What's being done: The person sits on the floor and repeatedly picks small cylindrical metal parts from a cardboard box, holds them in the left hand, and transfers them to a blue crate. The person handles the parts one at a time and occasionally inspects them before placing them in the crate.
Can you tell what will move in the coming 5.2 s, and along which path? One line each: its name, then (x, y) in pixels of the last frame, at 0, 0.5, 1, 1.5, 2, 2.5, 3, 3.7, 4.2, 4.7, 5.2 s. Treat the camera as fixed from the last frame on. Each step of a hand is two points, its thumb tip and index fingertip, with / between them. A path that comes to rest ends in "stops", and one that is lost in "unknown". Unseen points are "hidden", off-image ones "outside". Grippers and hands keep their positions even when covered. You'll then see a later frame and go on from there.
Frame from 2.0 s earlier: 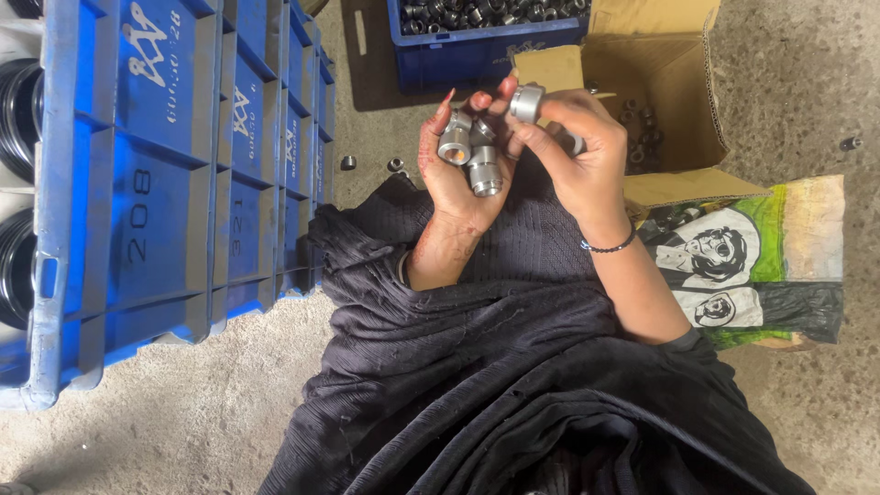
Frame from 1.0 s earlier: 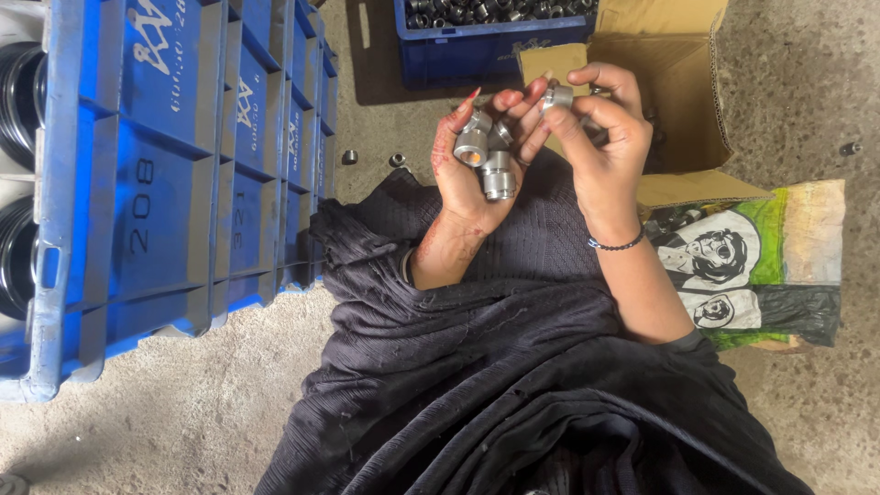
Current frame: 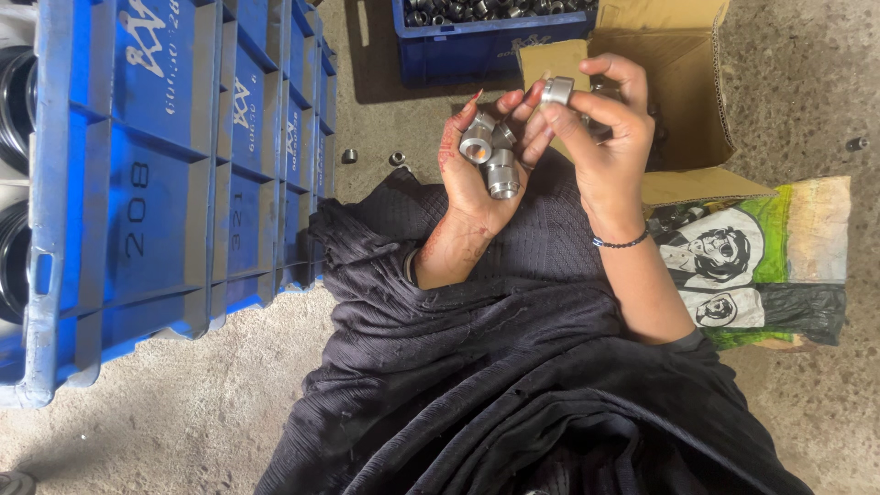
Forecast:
handful of cylindrical metal parts: (491, 153) (486, 149) (481, 142) (472, 135) (451, 129) (479, 135) (484, 138) (483, 139) (480, 139) (483, 142) (494, 146)
cylindrical metal part: (557, 92) (549, 94) (594, 107) hidden hidden hidden hidden hidden hidden hidden hidden
cylindrical metal part: (502, 179) (499, 175) (495, 169) (491, 167) (500, 162) (546, 115) (544, 115) (547, 113) (543, 120) (573, 118) hidden
left hand: (463, 105)/(514, 99) (457, 100)/(504, 95) (449, 91)/(500, 81) (443, 92)/(490, 79) (416, 98)/(454, 97) (454, 94)/(495, 101) (458, 96)/(500, 102) (456, 97)/(498, 106) (450, 91)/(494, 108) (458, 98)/(513, 78) (472, 108)/(529, 86)
right hand: (546, 110)/(553, 100) (535, 120)/(553, 108) (628, 74)/(617, 87) (501, 166)/(499, 145) (497, 191)/(510, 170) (532, 135)/(546, 121) (536, 132)/(550, 125) (532, 133)/(549, 126) (528, 143)/(540, 130) (598, 97)/(582, 88) (513, 155)/(519, 135)

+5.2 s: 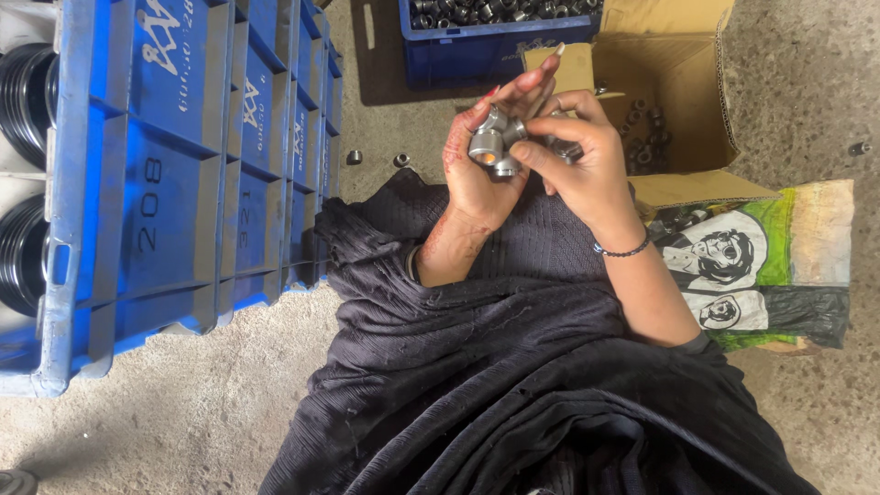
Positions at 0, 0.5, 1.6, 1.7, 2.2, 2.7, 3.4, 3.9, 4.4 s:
handful of cylindrical metal parts: (496, 143) (491, 146) (494, 152) (495, 151) (485, 152) (477, 154) (499, 147) (503, 139) (509, 133)
cylindrical metal part: (514, 132) (548, 110) (561, 111) (563, 111) (559, 119) (610, 110) (532, 2) hidden hidden
cylindrical metal part: hidden hidden hidden hidden hidden hidden hidden (498, 109) (508, 89)
left hand: (475, 104)/(532, 82) (464, 105)/(511, 94) (479, 110)/(524, 95) (477, 108)/(522, 95) (461, 111)/(509, 94) (452, 120)/(482, 108) (488, 107)/(485, 104) (476, 94)/(506, 80) (478, 91)/(505, 86)
right hand: (516, 152)/(522, 132) (540, 132)/(554, 122) (539, 131)/(553, 117) (539, 132)/(553, 114) (537, 144)/(543, 122) (657, 95)/(612, 109) outside outside (522, 116)/(536, 87)

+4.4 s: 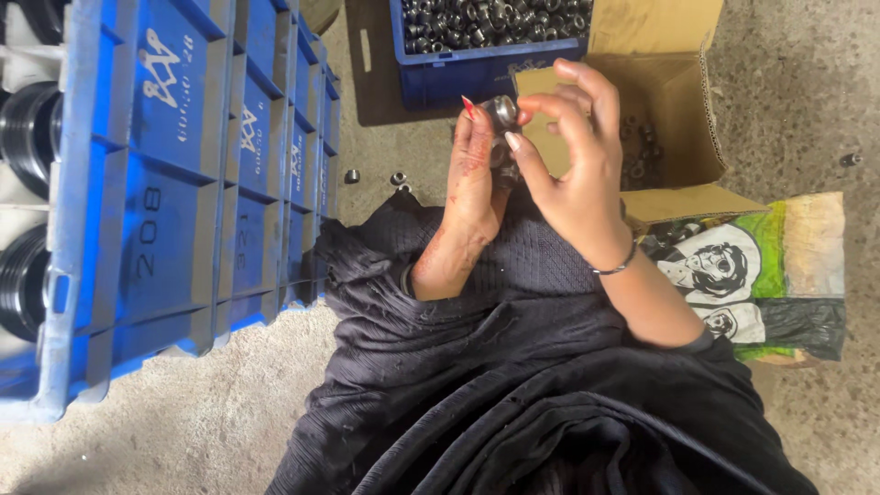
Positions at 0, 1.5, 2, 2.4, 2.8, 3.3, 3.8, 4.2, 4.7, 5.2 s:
handful of cylindrical metal parts: (503, 154) (500, 181) (502, 182) (504, 182) (505, 179) (495, 162) (507, 180) stops
cylindrical metal part: (500, 113) (525, 117) (531, 115) (535, 117) (538, 118) (554, 131) hidden hidden hidden hidden
cylindrical metal part: hidden hidden hidden hidden hidden (496, 134) (518, 131) (528, 123) stops
left hand: (472, 116)/(498, 109) (503, 125)/(517, 94) (508, 127)/(520, 96) (512, 132)/(522, 96) (509, 126)/(525, 100) (470, 111)/(498, 84) (497, 119)/(509, 91) (514, 128)/(516, 92) (508, 130)/(519, 105) (512, 128)/(523, 98)
right hand: (514, 141)/(526, 113) (512, 143)/(526, 127) (514, 143)/(525, 123) (518, 144)/(527, 124) (524, 141)/(530, 123) (567, 100)/(554, 99) (510, 150)/(515, 143) (523, 136)/(528, 140) (523, 132)/(527, 126) (523, 141)/(533, 133)

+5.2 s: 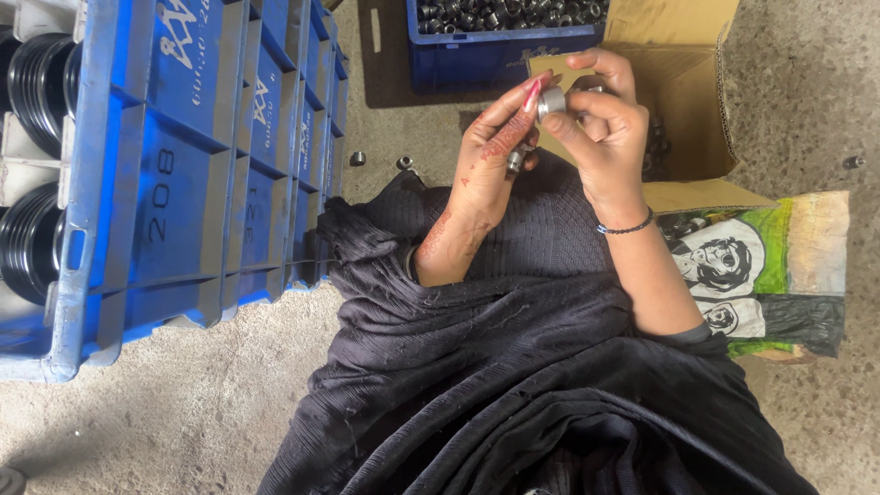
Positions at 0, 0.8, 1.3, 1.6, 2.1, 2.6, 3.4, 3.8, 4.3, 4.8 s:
handful of cylindrical metal parts: (516, 159) (515, 163) (516, 170) (516, 168) (516, 121) hidden hidden hidden hidden hidden
cylindrical metal part: (551, 103) (555, 101) (557, 111) (561, 113) (587, 97) hidden hidden hidden hidden hidden
cylindrical metal part: hidden hidden hidden hidden hidden (533, 110) (551, 110) stops
left hand: (529, 107)/(540, 80) (529, 107)/(542, 88) (538, 121)/(547, 115) (532, 120)/(543, 116) (494, 116)/(510, 114) (512, 104)/(527, 83) (525, 109)/(533, 88) (525, 105)/(540, 93) (522, 105)/(536, 91) (527, 104)/(543, 89)
right hand: (540, 121)/(550, 113) (541, 128)/(550, 111) (557, 102)/(562, 123) (580, 82)/(560, 105) (612, 66)/(584, 92) (567, 103)/(564, 85) (533, 137)/(546, 115) stops

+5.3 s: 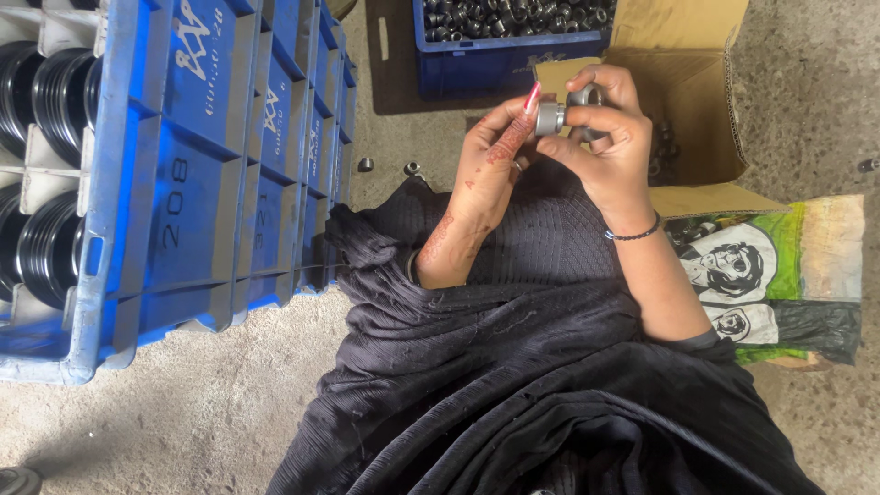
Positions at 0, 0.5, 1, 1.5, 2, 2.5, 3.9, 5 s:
cylindrical metal part: (549, 118) (551, 112) (549, 114) (570, 108) (558, 132) (560, 138) hidden hidden
left hand: (528, 108)/(546, 96) (530, 114)/(536, 92) (526, 113)/(525, 78) (534, 119)/(537, 88) (572, 144)/(556, 108) (547, 129)/(543, 115) (503, 140)/(510, 135) (508, 138)/(512, 141)
right hand: (537, 144)/(555, 125) (537, 141)/(551, 120) (536, 141)/(549, 122) (583, 120)/(572, 114) (589, 114)/(567, 113) (585, 110)/(549, 121) (637, 121)/(637, 115) (602, 215)/(595, 183)

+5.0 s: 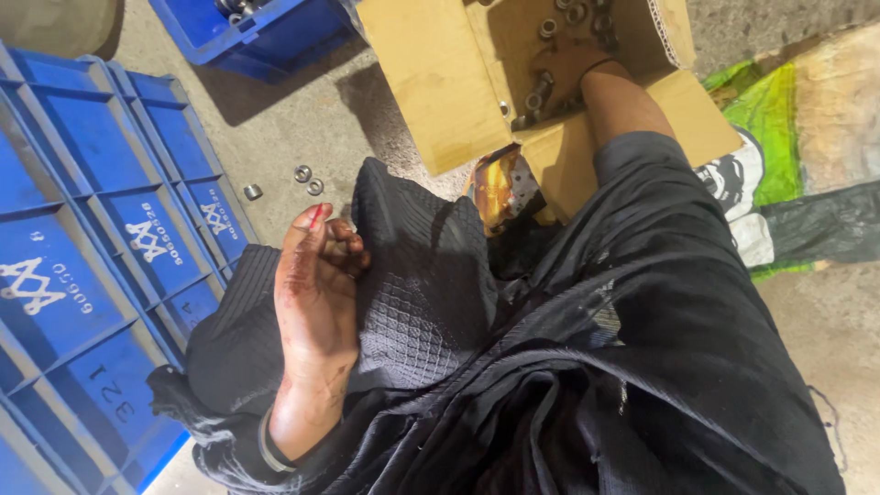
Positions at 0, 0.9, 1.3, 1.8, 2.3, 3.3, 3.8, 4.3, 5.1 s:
second handful of cylindrical metal parts: hidden hidden hidden hidden (418, 114) (327, 288) (307, 293) stops
left hand: (310, 225)/(324, 215) (312, 250)/(329, 227) (309, 241)/(326, 226) (293, 248)/(313, 235) (263, 241)/(327, 189) (260, 261)/(292, 260) (243, 273)/(268, 266) stops
right hand: (552, 119)/(533, 75) (543, 103)/(529, 78) (543, 99)/(531, 87) (540, 91)/(523, 69) (417, 156)/(436, 130) unknown

